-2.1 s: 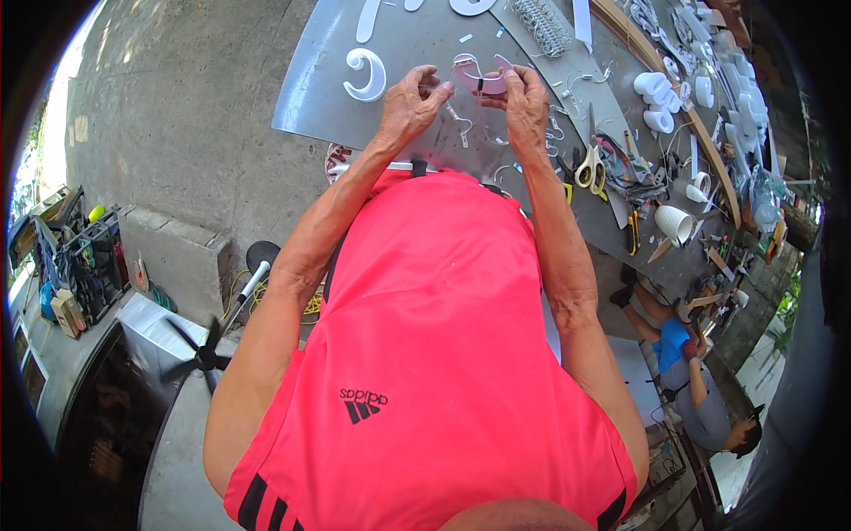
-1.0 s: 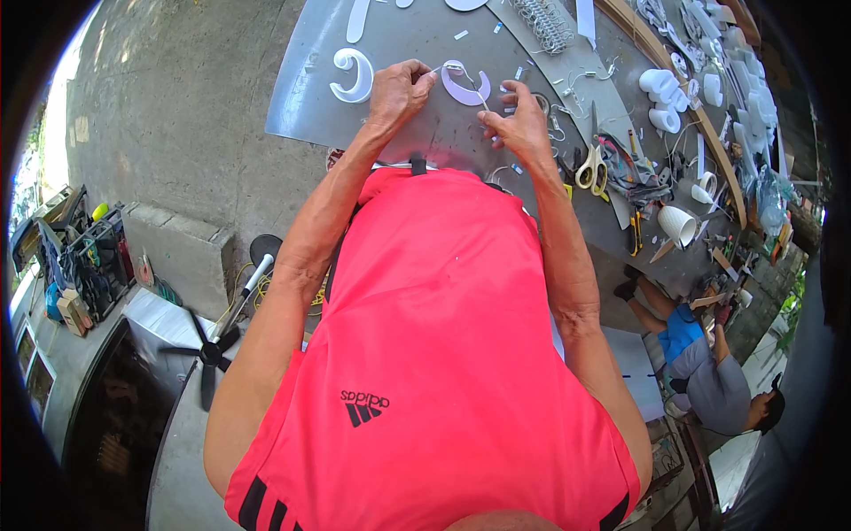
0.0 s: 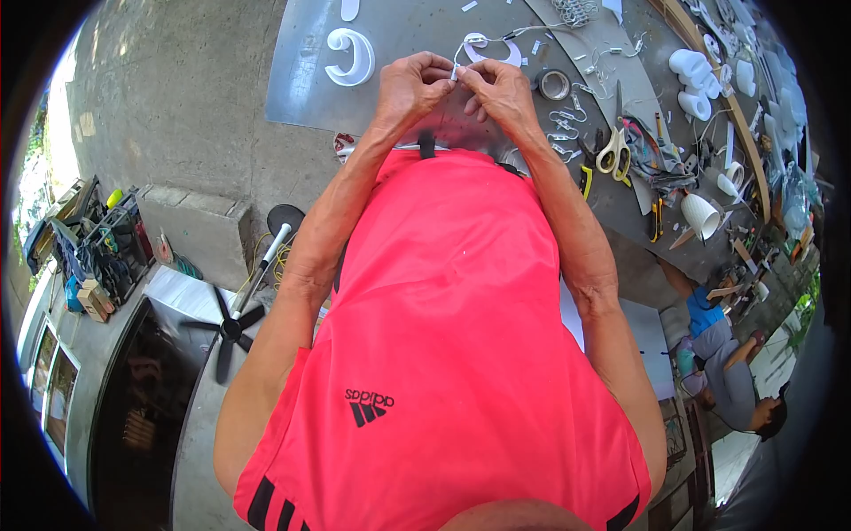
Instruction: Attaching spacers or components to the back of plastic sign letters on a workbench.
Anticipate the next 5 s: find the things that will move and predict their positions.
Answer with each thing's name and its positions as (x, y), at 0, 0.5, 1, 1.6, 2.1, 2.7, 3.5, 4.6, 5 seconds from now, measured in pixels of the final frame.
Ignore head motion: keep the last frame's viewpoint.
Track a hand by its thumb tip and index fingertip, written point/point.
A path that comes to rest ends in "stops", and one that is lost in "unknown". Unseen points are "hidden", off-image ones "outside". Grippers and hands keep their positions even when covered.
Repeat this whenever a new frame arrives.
wired string of small white LED modules: (459, 64) (464, 65) (467, 69) (473, 72) (468, 75) (479, 71) (486, 72) (491, 73) (494, 74)
left hand: (452, 81)/(448, 63) (460, 79)/(450, 67) (463, 82)/(463, 85) (469, 87)/(469, 89) (471, 83)/(467, 88) (484, 80)/(479, 88) (486, 84)/(483, 85) (458, 91)/(455, 84) (383, 63)/(322, 44)
right hand: (459, 70)/(459, 76) (461, 65)/(459, 71) (466, 68)/(462, 73) (483, 75)/(482, 81) (471, 110)/(487, 92) (484, 94)/(488, 82) (498, 83)/(500, 76) (503, 87)/(507, 75) (502, 89)/(506, 77)

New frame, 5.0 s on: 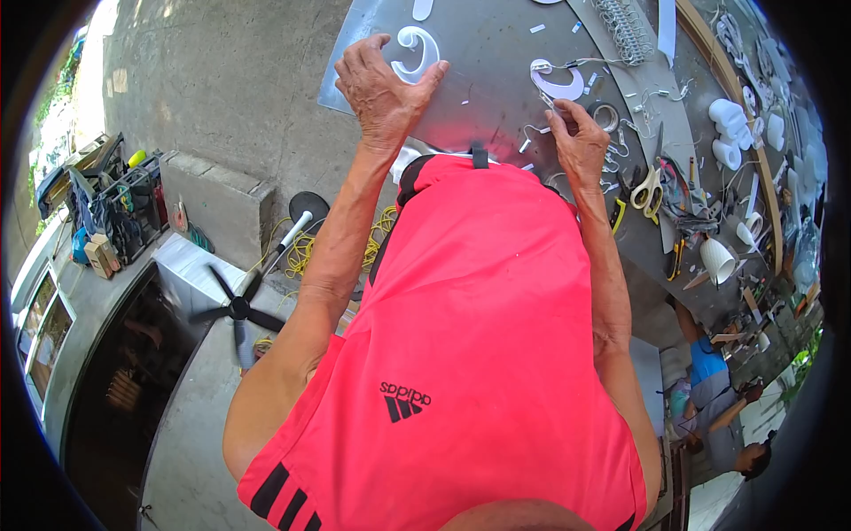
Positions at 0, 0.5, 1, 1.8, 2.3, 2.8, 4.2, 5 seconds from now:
white hollow curled letter shell: (419, 56) (446, 64) (475, 77) (478, 76) (480, 80) stops
wired string of small white LED modules: (547, 97) (537, 97) (547, 99) (544, 94) (547, 86) (548, 80) stops
left hand: (444, 68)/(388, 38) (467, 90)/(415, 50) (491, 110)/(461, 42) (496, 114)/(450, 45) (508, 61)/(528, 45) (520, 66)/(547, 60) (526, 53)/(548, 54) (528, 56)/(543, 53)
right hand: (552, 113)/(558, 102) (543, 114)/(547, 104) (555, 108)/(555, 104) (554, 103)/(557, 98) (555, 96)/(559, 90) (555, 88)/(559, 84) stops

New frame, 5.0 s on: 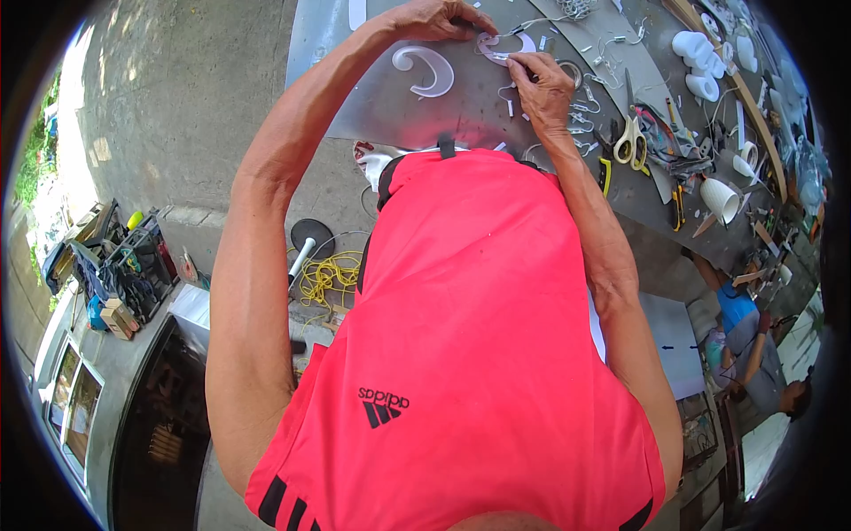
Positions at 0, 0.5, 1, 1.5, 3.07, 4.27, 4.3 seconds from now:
left hand: (475, 37)/(490, 30) (473, 35)/(491, 31) (474, 45)/(490, 34) (490, 59)/(492, 45) (490, 57)/(494, 52) (475, 32)/(489, 8) (471, 29)/(484, 6)
right hand: (513, 62)/(513, 55) (512, 61)/(514, 54) (510, 62)/(511, 54) (512, 63)/(513, 57) (509, 65)/(510, 56) (544, 58)/(534, 41) (544, 60)/(535, 44)

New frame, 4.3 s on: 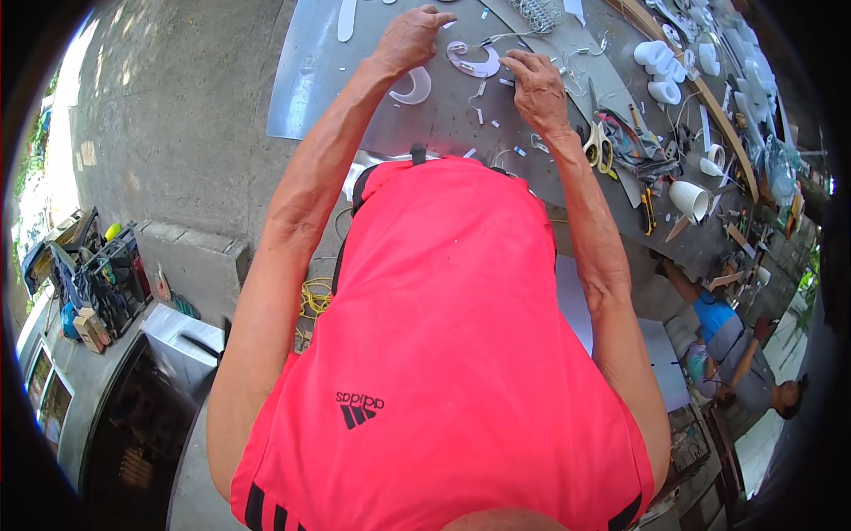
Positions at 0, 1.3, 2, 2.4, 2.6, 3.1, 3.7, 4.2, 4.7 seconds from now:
flat white curled letter backing: (472, 64) (467, 74) (458, 82) (458, 82) (458, 82) (458, 82) (458, 82) (458, 82) (467, 83)
wired string of small white LED modules: (477, 70) (475, 90) (469, 99) (469, 99) (468, 104) (464, 111) (471, 114) (470, 113) (490, 102)
left hand: (447, 45)/(459, 25) (449, 64)/(467, 63) (450, 97)/(443, 81) (462, 100)/(466, 103) (465, 100)/(468, 105) (462, 109)/(462, 112) (461, 106)/(463, 107) (462, 107)/(464, 107) (461, 107)/(461, 89)
right hand: (513, 73)/(504, 58) (478, 94)/(487, 92) (475, 110)/(478, 101) (473, 109)/(477, 99) (470, 111)/(471, 105) (464, 120)/(465, 118) (494, 114)/(487, 109) (471, 128)/(475, 119) (490, 116)/(493, 114)

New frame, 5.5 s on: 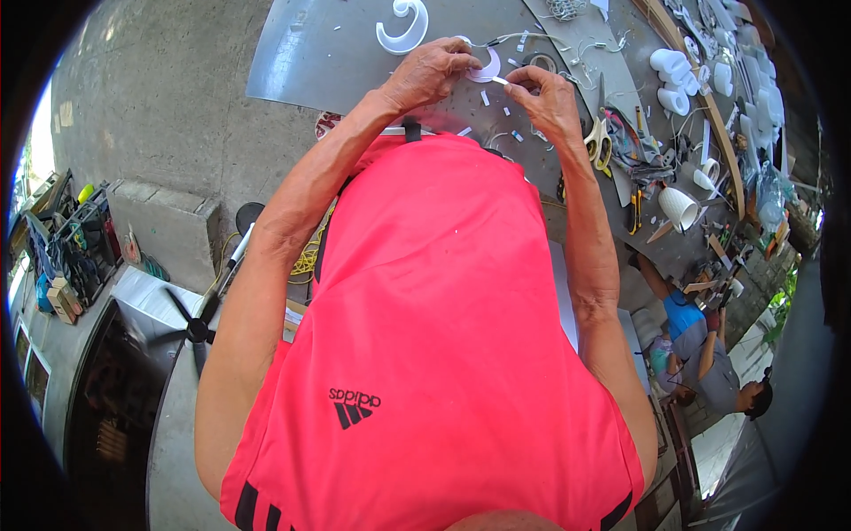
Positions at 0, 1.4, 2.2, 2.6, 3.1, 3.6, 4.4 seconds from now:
flat white curled letter backing: (480, 66) (468, 89) (461, 82) (464, 84) (465, 82) (466, 82) (472, 87)
wired string of small white LED modules: (499, 80) (475, 94) stops
left hand: (458, 71)/(480, 65) (461, 95)/(472, 86) (459, 96)/(471, 79) (449, 87)/(459, 76) (451, 92)/(468, 78) (454, 90)/(464, 82) (452, 89)/(463, 83)
right hand: (509, 84)/(511, 80) (480, 103)/(485, 92) (475, 99)/(478, 92) (476, 98)/(480, 95) (473, 98)/(478, 96) (472, 97)/(477, 94) (495, 98)/(497, 90)

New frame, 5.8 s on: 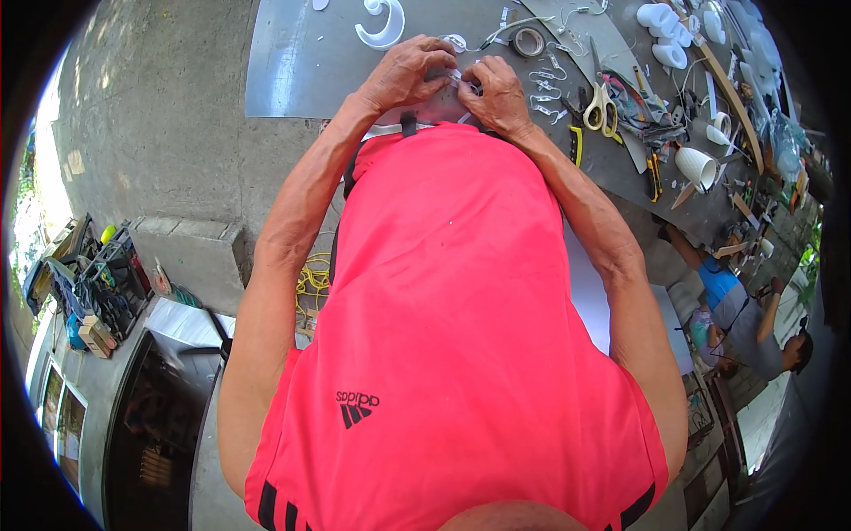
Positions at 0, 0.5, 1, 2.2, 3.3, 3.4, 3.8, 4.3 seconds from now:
flat white curled letter backing: (452, 68) (452, 68) (453, 69) (464, 69) (436, 52) stops
wired string of small white LED modules: (456, 76) (456, 76) (456, 77) (473, 88) (461, 68) (458, 66) stops
left hand: (445, 79)/(454, 64) (446, 79)/(454, 65) (447, 78)/(454, 65) (451, 93)/(464, 80) (455, 75)/(456, 66) (452, 75)/(452, 66) stops
right hand: (463, 83)/(468, 79) (463, 84)/(468, 79) (462, 83)/(467, 78) (477, 106)/(487, 95) (465, 71)/(465, 63) (461, 70)/(460, 65) stops

